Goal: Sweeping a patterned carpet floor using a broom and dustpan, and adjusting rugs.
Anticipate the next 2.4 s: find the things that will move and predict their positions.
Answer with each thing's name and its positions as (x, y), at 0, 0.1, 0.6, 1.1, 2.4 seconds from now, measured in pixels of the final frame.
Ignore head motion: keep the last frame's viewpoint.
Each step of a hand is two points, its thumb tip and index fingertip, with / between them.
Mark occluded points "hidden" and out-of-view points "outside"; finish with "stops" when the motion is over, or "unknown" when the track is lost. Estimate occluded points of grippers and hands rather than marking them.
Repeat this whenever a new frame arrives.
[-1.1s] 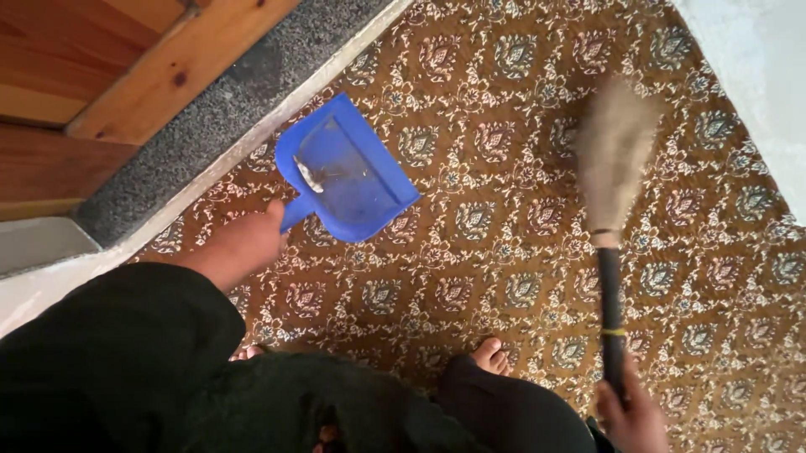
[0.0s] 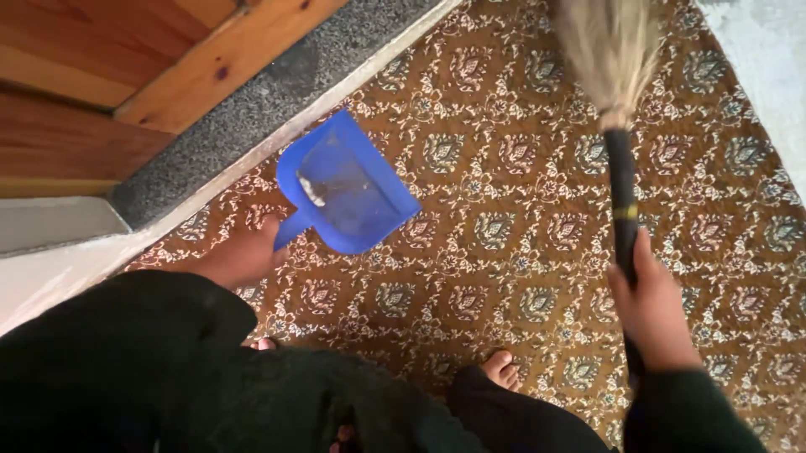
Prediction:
blue plastic dustpan: (344, 186) (341, 188) (339, 187) (341, 187) (338, 216)
straw hand broom with black handle: (617, 136) (575, 128) (564, 153) (550, 186) (569, 266)
left hand: (289, 251)/(278, 230) (287, 253)/(273, 231) (285, 252)/(272, 235) (286, 254)/(274, 234) (275, 288)/(269, 260)
right hand: (608, 272)/(626, 242) (585, 257)/(594, 236) (579, 295)/(589, 254) (577, 334)/(588, 285) (576, 390)/(590, 363)

